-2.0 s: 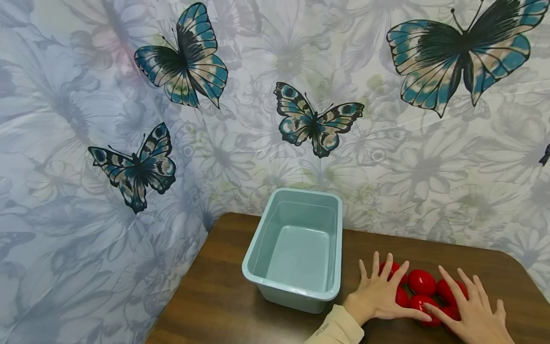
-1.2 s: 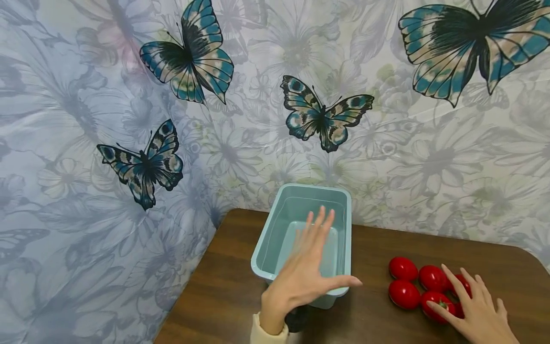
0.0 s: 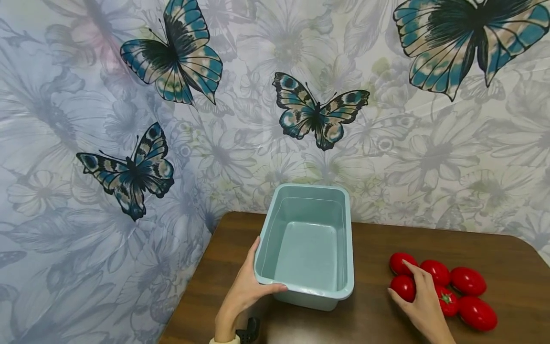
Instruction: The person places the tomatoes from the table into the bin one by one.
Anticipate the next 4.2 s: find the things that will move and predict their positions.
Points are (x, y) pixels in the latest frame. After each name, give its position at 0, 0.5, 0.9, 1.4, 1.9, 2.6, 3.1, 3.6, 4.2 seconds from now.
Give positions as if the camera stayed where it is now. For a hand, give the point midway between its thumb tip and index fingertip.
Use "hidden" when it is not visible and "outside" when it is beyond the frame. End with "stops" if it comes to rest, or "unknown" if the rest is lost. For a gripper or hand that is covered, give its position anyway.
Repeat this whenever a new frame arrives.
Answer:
red tomato: (402, 289) (404, 292) (405, 292) (404, 286) (369, 209) (314, 199) (316, 202) (314, 206) (317, 253)
right hand: (399, 279) (400, 289) (401, 289) (400, 282) (367, 207) (314, 197) (315, 200) (314, 204) (318, 204)

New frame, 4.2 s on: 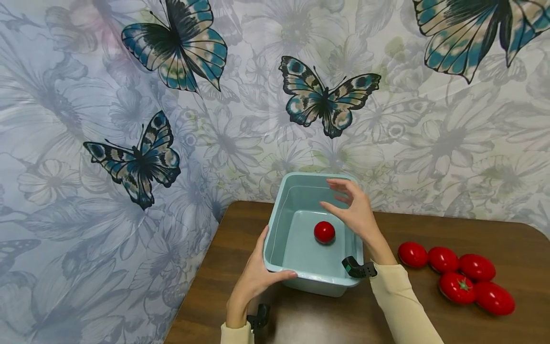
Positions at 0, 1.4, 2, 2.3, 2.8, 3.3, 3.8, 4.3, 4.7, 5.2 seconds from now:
red tomato: (412, 254) (412, 254) (410, 257) (407, 255) (408, 256) (403, 226) (347, 187) (327, 188) (327, 193) (303, 266)
right hand: (326, 193) (424, 247) (406, 256) (404, 255) (404, 255) (401, 223) (346, 185) (326, 187) (324, 192) (329, 191)

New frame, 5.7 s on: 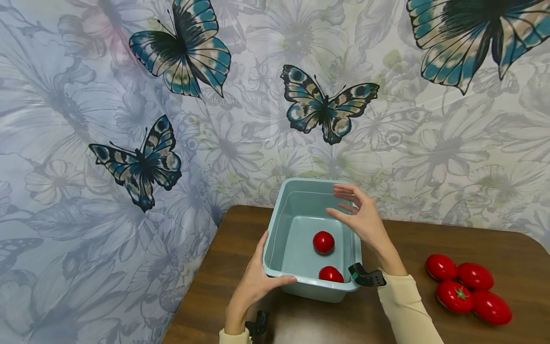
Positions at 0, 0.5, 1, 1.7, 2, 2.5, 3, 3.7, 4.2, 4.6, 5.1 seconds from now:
red tomato with green stem: (455, 297) (455, 297) (455, 297) (454, 299) (453, 299) (452, 289) (386, 212) (331, 203) (328, 205) (335, 265) (335, 265)
right hand: (332, 199) (388, 219) (460, 260) (447, 291) (445, 292) (446, 280) (379, 207) (322, 199) (319, 202) (324, 203) (329, 205)

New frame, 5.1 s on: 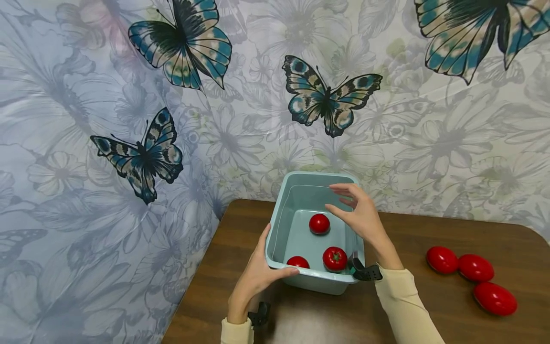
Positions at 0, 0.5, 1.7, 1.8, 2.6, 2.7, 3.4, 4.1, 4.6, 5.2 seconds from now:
red tomato: (495, 298) (495, 298) (499, 297) (499, 297) (495, 254) (474, 233) (340, 192) (337, 197) (316, 222) (316, 222)
right hand: (331, 198) (438, 241) (495, 291) (495, 291) (488, 248) (468, 229) (330, 193) (328, 197) (333, 197) (356, 198)

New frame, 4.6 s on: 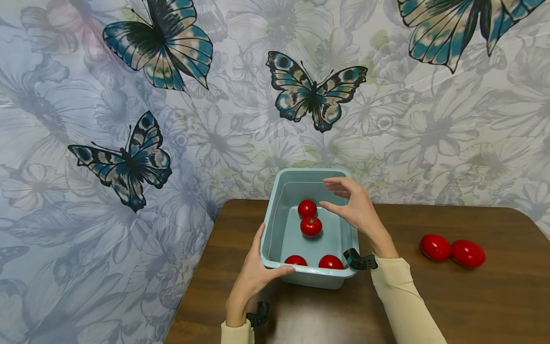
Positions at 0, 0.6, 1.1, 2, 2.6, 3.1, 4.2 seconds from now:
red tomato: (435, 247) (435, 247) (435, 247) (432, 245) (427, 244) (403, 190) (322, 183)
right hand: (324, 194) (347, 193) (422, 202) (428, 243) (425, 242) (400, 187) (318, 185)

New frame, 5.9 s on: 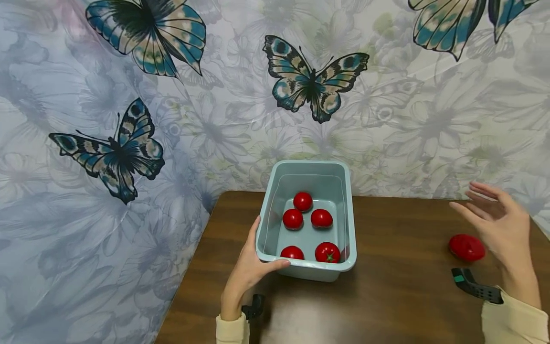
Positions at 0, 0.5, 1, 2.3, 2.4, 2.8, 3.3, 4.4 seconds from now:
red tomato: (467, 247) (467, 247) (467, 245) (335, 178) (321, 177) (312, 185) (292, 234) (292, 234)
right hand: (463, 194) (474, 224) (466, 240) (335, 174) (318, 174) (307, 182) (317, 179) (331, 182)

